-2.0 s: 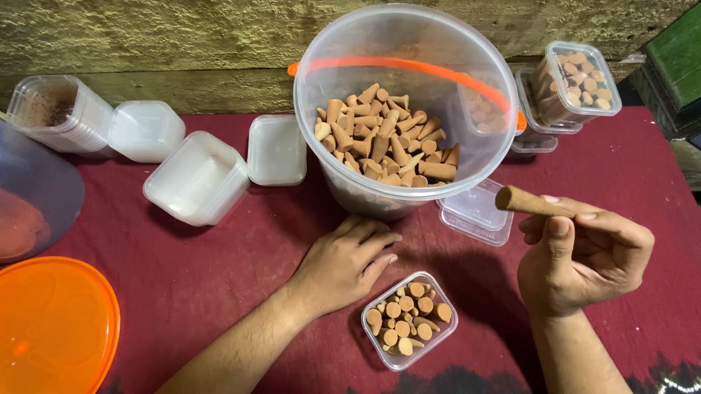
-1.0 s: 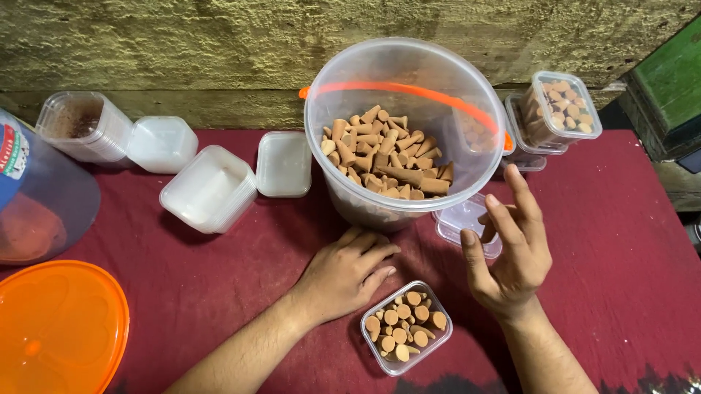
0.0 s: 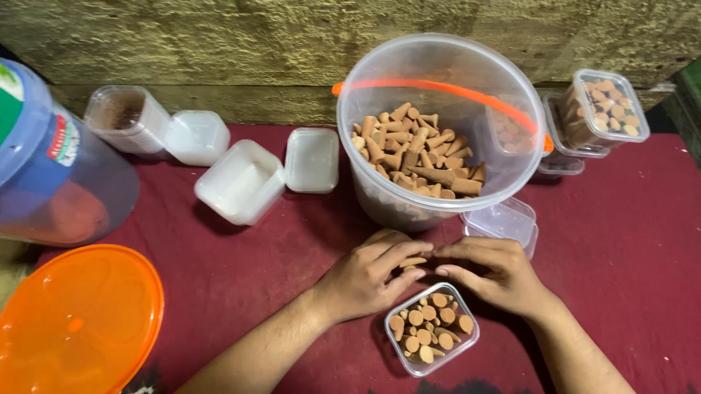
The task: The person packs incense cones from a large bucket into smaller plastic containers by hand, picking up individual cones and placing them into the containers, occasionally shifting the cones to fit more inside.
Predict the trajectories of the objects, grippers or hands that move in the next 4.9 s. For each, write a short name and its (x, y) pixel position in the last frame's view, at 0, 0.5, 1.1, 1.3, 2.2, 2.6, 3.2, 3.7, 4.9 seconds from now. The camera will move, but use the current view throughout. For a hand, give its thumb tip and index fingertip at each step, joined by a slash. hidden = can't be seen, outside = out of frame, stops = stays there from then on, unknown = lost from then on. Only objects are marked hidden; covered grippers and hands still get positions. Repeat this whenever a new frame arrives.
small tan incense cone: hidden hidden hidden hidden (445, 253) (448, 252) (439, 258) hidden (419, 323)
left hand: (420, 269)/(431, 247) (418, 279)/(423, 232) (422, 286)/(421, 231) (419, 286)/(421, 232) (420, 277)/(421, 252) (422, 279)/(417, 253) (420, 275)/(423, 259) (418, 274)/(426, 263) (413, 269)/(421, 247)
right hand: (443, 266)/(433, 255) (435, 277)/(427, 266) (431, 276)/(424, 262) (430, 278)/(422, 265) (460, 255)/(456, 251) (449, 265)/(444, 250) (440, 270)/(432, 255) (447, 265)/(438, 244) (434, 340)/(424, 333)

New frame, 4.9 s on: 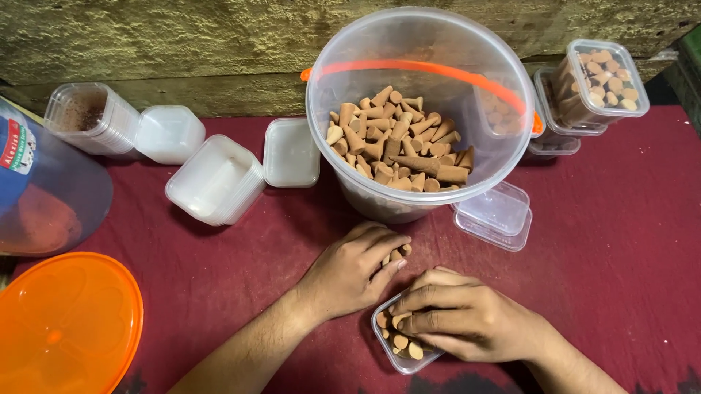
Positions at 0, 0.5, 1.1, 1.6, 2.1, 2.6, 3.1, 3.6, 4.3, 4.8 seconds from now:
left hand: (397, 262)/(404, 239) (396, 263)/(405, 237) (396, 263)/(404, 235) (398, 263)/(404, 235) (397, 263)/(405, 236) (384, 262)/(392, 259) (376, 324)/(383, 307) (378, 318)/(388, 302) (379, 315)/(383, 306) (380, 312)/(375, 308)
right hand: (417, 338)/(407, 332) (413, 338)/(405, 334) (416, 334)/(396, 327) (409, 333)/(396, 323) (408, 334)/(398, 325) (412, 333)/(407, 325) (409, 331)/(405, 324) (408, 333)/(403, 326) (413, 333)/(408, 328) (397, 339)/(405, 327)

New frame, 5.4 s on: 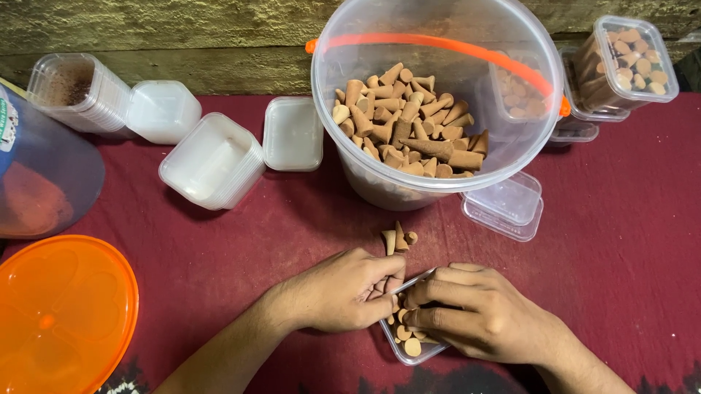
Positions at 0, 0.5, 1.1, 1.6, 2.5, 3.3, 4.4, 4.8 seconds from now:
left hand: (386, 305)/(380, 300) (387, 305)/(381, 300) (379, 311)/(382, 301) (380, 308)/(380, 300) (379, 309)/(379, 303) (379, 308)/(379, 302) (391, 318)/(378, 303) (390, 319)/(382, 301)
right hand: (416, 333)/(412, 321) (418, 335)/(410, 322) (419, 327)/(411, 314) (417, 331)/(409, 313) (418, 337)/(404, 323) (413, 329)/(402, 318) (440, 294)/(437, 283) (427, 312)/(414, 301)

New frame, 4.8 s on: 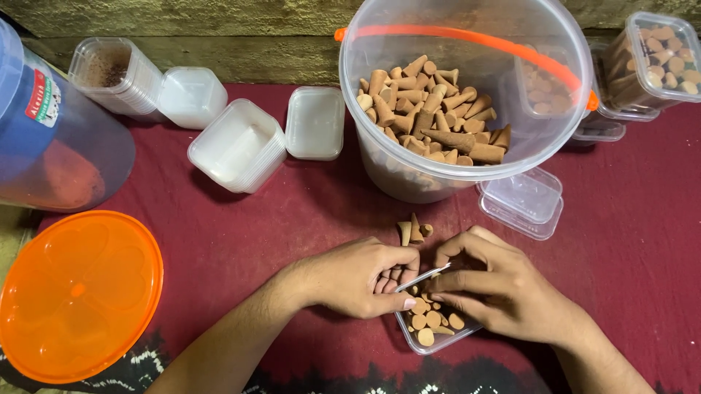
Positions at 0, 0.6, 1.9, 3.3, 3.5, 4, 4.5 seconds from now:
left hand: (406, 308)/(398, 290) (402, 296)/(398, 293) (400, 302)/(397, 292) (410, 331)/(400, 294) (414, 331)/(400, 292) (408, 327)/(403, 292) (416, 335)/(406, 294)
right hand: (443, 303)/(431, 291) (426, 319)/(422, 299) (447, 321)/(429, 311) (433, 318)/(428, 306) (444, 323)/(424, 307) (451, 321)/(421, 310) (434, 320)/(433, 311)

